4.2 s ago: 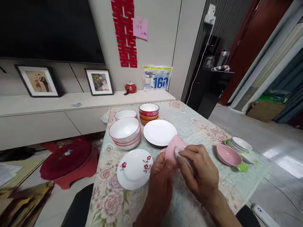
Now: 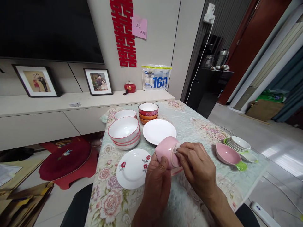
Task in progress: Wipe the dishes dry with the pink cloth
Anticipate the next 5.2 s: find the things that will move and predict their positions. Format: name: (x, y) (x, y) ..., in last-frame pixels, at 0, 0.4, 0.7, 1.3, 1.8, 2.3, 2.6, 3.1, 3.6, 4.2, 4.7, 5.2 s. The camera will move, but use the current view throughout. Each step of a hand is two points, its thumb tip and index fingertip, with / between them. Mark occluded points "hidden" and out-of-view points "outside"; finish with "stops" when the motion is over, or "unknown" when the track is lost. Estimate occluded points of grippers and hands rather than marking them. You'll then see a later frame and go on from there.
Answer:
pink bowl with green leaf handle: (168, 151) (174, 148) (180, 156) (181, 157) (184, 160) (172, 156) (178, 156) (179, 157) (176, 155) (172, 151) (169, 150) (178, 156)
pale pink cloth: (178, 150) (170, 156) (194, 162) (195, 164) (201, 165) (185, 153) (195, 164) (195, 163) (194, 167) (191, 167) (190, 164) (196, 163)
left hand: (168, 154)/(170, 144) (176, 158)/(175, 152) (180, 163)/(178, 150) (180, 165)/(178, 152) (182, 163)/(182, 161) (178, 161)/(179, 153) (177, 163)/(179, 161) (177, 162)/(179, 155) (176, 159)/(178, 153) (167, 155)/(170, 149) (163, 153)/(167, 145) (170, 156)/(175, 147)
right hand: (181, 155)/(176, 154) (176, 165)/(171, 162) (190, 144)/(188, 143) (192, 143)/(189, 142) (193, 143)/(188, 143) (185, 157)/(177, 147) (191, 145)/(189, 145) (193, 145)/(191, 143) (189, 149)/(187, 148) (187, 145)/(184, 147) (182, 151)/(182, 151) (191, 144)/(190, 145)

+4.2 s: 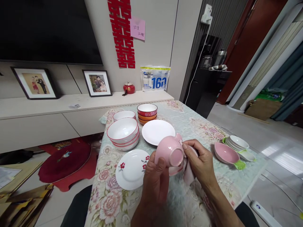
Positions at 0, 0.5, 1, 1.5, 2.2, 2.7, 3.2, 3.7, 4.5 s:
pink bowl with green leaf handle: (169, 151) (167, 150) (176, 156) (168, 151) (164, 149) (172, 153) (175, 156) (173, 157) (169, 159)
pale pink cloth: (189, 166) (187, 164) (194, 163) (181, 155) (170, 157) (186, 161) (198, 166) (192, 160) (202, 181)
left hand: (165, 155)/(168, 149) (161, 153)/(165, 145) (168, 156)/(173, 147) (161, 153)/(166, 143) (161, 153)/(165, 146) (164, 153)/(167, 144) (166, 154)/(170, 144) unknown
right hand: (185, 145)/(182, 147) (180, 151)/(180, 151) (189, 144)/(188, 145) (179, 153)/(177, 150) (173, 161)/(168, 161) (185, 144)/(183, 143) (187, 144)/(182, 140) (189, 147)/(188, 141) (192, 166)/(183, 156)

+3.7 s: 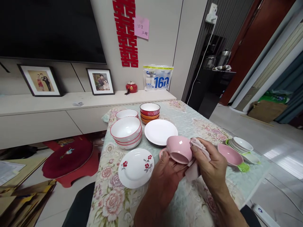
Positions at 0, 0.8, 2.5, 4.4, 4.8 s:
pink bowl with green leaf handle: (177, 157) (172, 159) (170, 156) (180, 168) (181, 163)
pale pink cloth: (196, 160) (208, 182) (186, 186) (187, 162) (189, 162)
right hand: (193, 147)/(192, 141) (197, 167)/(188, 156) (177, 190)/(169, 177) (187, 153)/(185, 154) (186, 150)/(188, 156)

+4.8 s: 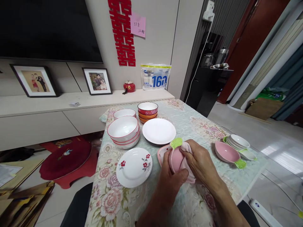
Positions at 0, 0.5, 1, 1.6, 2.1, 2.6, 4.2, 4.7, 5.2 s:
pink bowl with green leaf handle: (178, 161) hidden hidden (187, 177) (185, 175) (183, 171) (175, 159) (182, 170) (177, 160)
pale pink cloth: (187, 160) (190, 171) (192, 168) (188, 157) (191, 153) (191, 158) (183, 158) (185, 161) (183, 157)
right hand: (183, 148)/(185, 154) (186, 148)/(179, 141) (187, 142)/(183, 146) (187, 147)/(186, 129) (188, 146)/(185, 142) (186, 148)/(186, 146) (181, 150)/(185, 153) (183, 152)/(182, 152) (182, 149)/(186, 153)

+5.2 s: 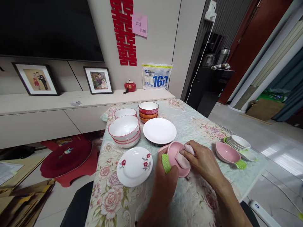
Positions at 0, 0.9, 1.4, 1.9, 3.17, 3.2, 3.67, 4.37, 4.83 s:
pink bowl with green leaf handle: (178, 160) (185, 170) (182, 170) (191, 183) (173, 162) (174, 162) (172, 160) (170, 156) (174, 157)
pale pink cloth: (184, 156) (184, 162) (186, 159) (186, 161) (179, 161) (180, 161) (185, 160) (178, 152) (183, 153)
left hand: (177, 168)/(172, 148) (181, 176)/(183, 157) (175, 166)/(178, 153) (182, 169)/(185, 153) (165, 161)/(163, 151) (165, 162)/(164, 151) unknown
right hand: (183, 149)/(187, 152) (181, 160)/(183, 154) (185, 150)/(182, 147) (182, 153)/(178, 149) (178, 156)/(176, 138) (178, 156)/(176, 137) (188, 153)/(178, 151) (172, 148)/(175, 139) (182, 150)/(179, 140)

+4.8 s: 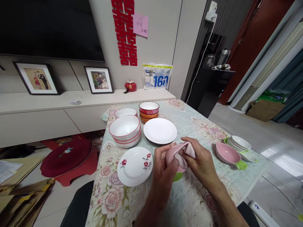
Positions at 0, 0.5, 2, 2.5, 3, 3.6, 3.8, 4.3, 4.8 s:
pink bowl with green leaf handle: (175, 158) (171, 156) (174, 166) (173, 164) (175, 165) (174, 164) (175, 165) (174, 166) (177, 165)
pale pink cloth: (185, 153) (183, 151) (180, 154) (184, 155) (180, 153) (178, 153) (183, 153) stops
left hand: (177, 158)/(173, 147) (169, 157)/(169, 145) (175, 165)/(171, 152) (163, 152)/(169, 148) (172, 154)/(170, 146) (171, 152)/(168, 147) (172, 154)/(171, 147) (170, 157)/(168, 149) (169, 150)/(171, 148)
right hand: (184, 151)/(181, 140) (176, 149)/(177, 146) (179, 150)/(177, 141) (180, 150)/(181, 144) (177, 147)/(178, 139) (174, 151)/(175, 142) (177, 147)/(181, 150) (174, 150)/(176, 144) (177, 150)/(176, 141)

